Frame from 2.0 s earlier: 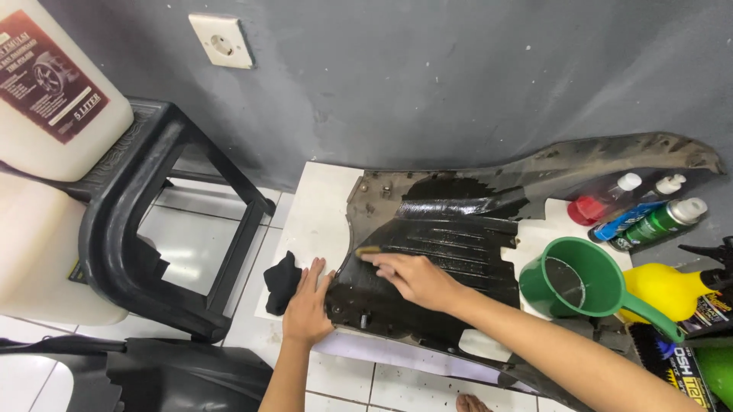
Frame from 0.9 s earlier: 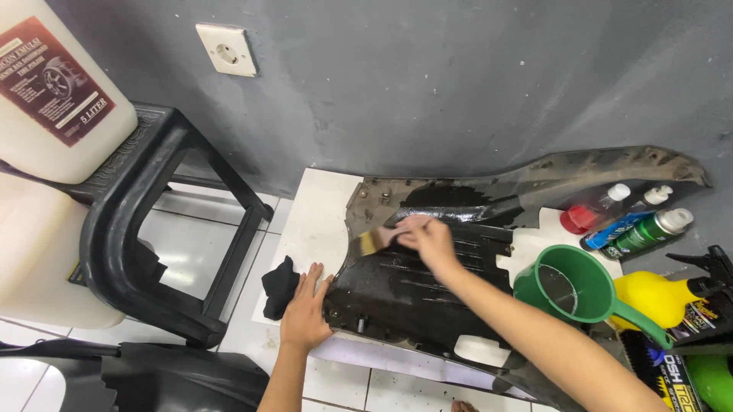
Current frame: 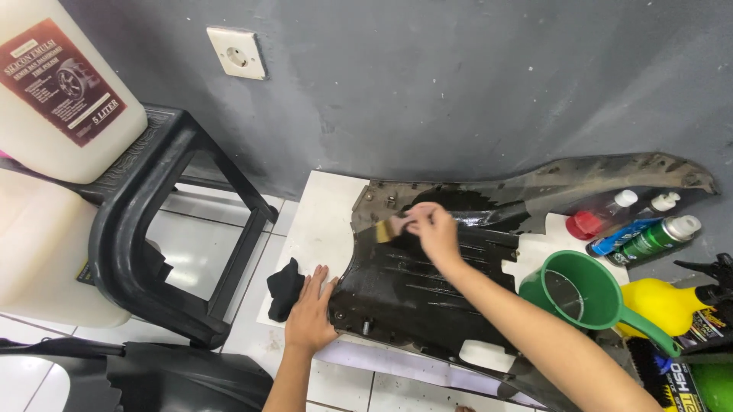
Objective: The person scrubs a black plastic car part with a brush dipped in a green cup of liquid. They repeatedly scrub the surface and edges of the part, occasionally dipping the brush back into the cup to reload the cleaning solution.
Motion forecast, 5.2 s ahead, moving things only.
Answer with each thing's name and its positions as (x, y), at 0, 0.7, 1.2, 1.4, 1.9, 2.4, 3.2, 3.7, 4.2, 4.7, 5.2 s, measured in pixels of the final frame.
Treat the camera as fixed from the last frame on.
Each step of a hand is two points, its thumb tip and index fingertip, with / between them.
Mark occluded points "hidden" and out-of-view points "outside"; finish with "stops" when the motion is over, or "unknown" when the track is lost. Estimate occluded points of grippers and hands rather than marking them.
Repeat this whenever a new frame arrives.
small wooden-handled paintbrush: (396, 225) (364, 227) (378, 222) (372, 219) (376, 218) (380, 207) (377, 224) (367, 233) (373, 210) (370, 216) (385, 199)
right hand: (414, 211)/(410, 212) (380, 217)/(374, 221) (374, 222)/(372, 222) (368, 222)/(363, 219) (380, 235)/(372, 229) (393, 208)/(388, 205) (384, 239)/(375, 228) (376, 239)/(369, 237) (377, 233)/(371, 231) (377, 228)/(370, 222) (396, 204)/(390, 199)

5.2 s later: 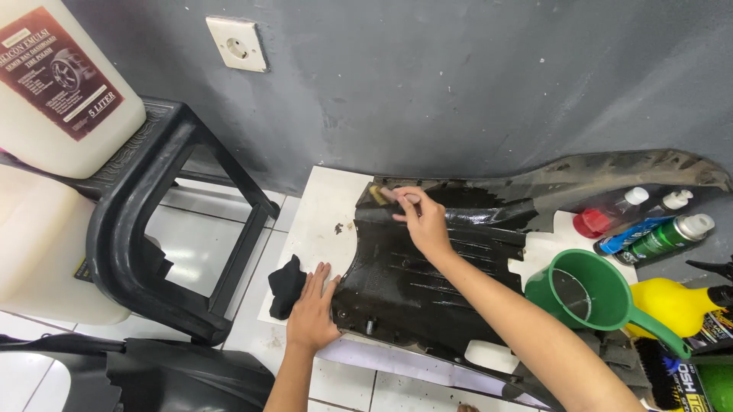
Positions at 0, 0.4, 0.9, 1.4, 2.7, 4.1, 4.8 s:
small wooden-handled paintbrush: (389, 196) (382, 205) (379, 208) (372, 226) (383, 197) (415, 200) (402, 260)
right hand: (400, 201)/(394, 196) (392, 235)/(381, 243) (388, 241)/(378, 247) (374, 246)/(376, 249) (387, 224)/(378, 218) (429, 207)/(423, 202) (409, 263)/(402, 262)

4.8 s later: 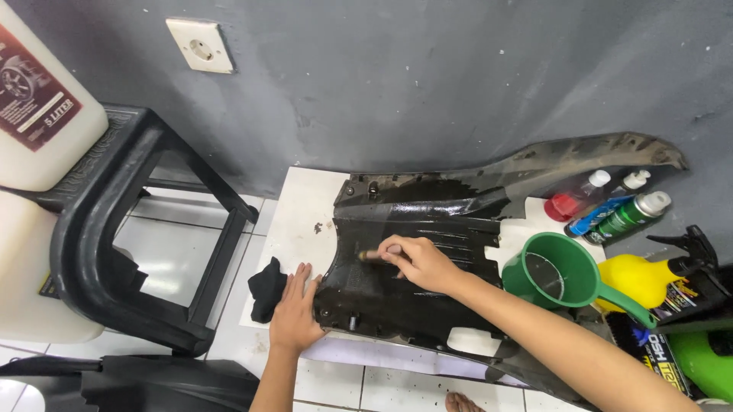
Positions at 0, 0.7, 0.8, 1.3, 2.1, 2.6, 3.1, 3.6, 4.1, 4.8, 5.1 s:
small wooden-handled paintbrush: (379, 254) (414, 310) (426, 310) (443, 314) (465, 300) (571, 253) (567, 262) (566, 261) (562, 260) (569, 260) (573, 261)
left hand: (340, 317)/(321, 275) (339, 314)/(320, 283) (341, 314)/(321, 283) (338, 313)/(322, 282) (334, 314)/(319, 283) (332, 319)/(319, 278) (331, 320)/(318, 277) (327, 320)/(317, 278) stops
right hand: (386, 256)/(379, 256) (423, 317)/(421, 322) (436, 314)/(433, 318) (447, 308)/(444, 310) (469, 292)/(463, 290) (600, 232)/(590, 237) (572, 252)/(568, 252) (569, 253)/(566, 253) (560, 256)/(558, 257) (566, 255)/(562, 255) (578, 250)/(576, 251)

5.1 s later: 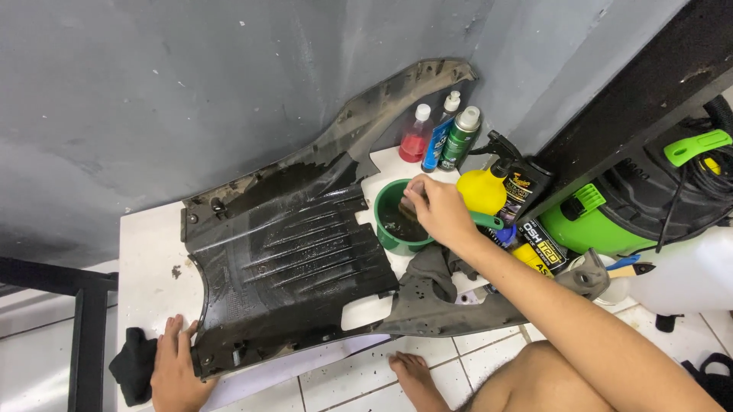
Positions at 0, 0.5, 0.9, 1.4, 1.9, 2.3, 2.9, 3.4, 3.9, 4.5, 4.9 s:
small wooden-handled paintbrush: (410, 203) (411, 198) (409, 210) (403, 208) (405, 202) (400, 204) (406, 205) (374, 197) (309, 194) (246, 221) (293, 178)
left hand: (220, 358)/(195, 324) (221, 360)/(195, 324) (223, 357)/(195, 324) (222, 355)/(196, 324) (219, 356)/(195, 323) (217, 355)/(194, 324) (218, 358)/(194, 322) (221, 355)/(195, 325) (224, 359)/(194, 325) (237, 371)/(193, 324) (237, 362)/(193, 324)
right hand: (408, 191)/(410, 192) (408, 181)/(412, 186) (401, 189)/(407, 196) (394, 195)/(398, 199) (400, 188)/(401, 190) (391, 190)/(392, 193) (396, 195)/(398, 199) (379, 191)/(375, 188) (305, 217)/(298, 213) (248, 235)/(241, 232) (294, 194)/(285, 190)

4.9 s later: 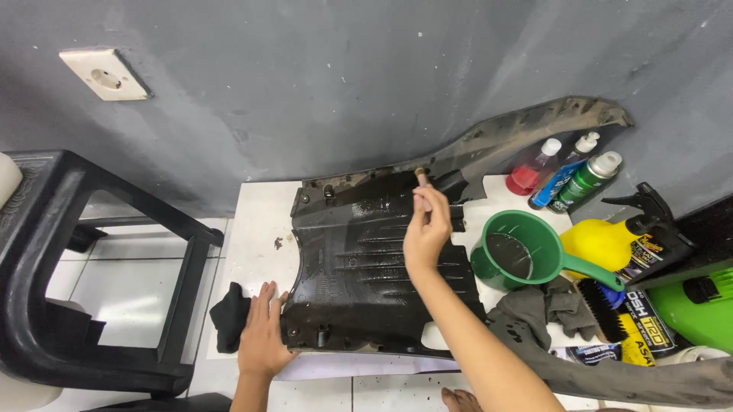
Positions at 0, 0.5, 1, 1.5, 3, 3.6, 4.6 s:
small wooden-handled paintbrush: (424, 183) (432, 177) (403, 181) (363, 194) (376, 187) (373, 184) (324, 203)
right hand: (420, 198)/(413, 192) (422, 200)/(417, 193) (404, 201)/(401, 195) (357, 219)/(349, 212) (375, 210)/(367, 202) (369, 213)/(365, 205) (319, 232)/(308, 232)

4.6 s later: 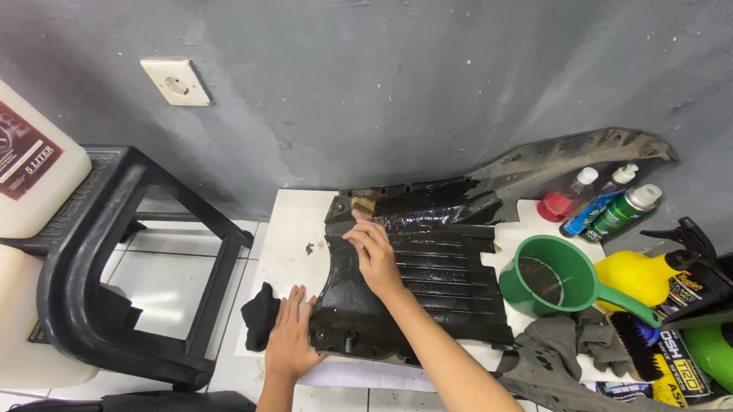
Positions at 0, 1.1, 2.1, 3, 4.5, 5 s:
small wooden-handled paintbrush: (362, 212) (364, 200) (343, 215) (347, 263) (415, 302) (434, 303)
right hand: (355, 239)/(345, 238) (362, 237)/(349, 235) (342, 251)/(333, 250) (345, 268)/(337, 268) (421, 297)/(414, 283) (438, 299)/(430, 288)

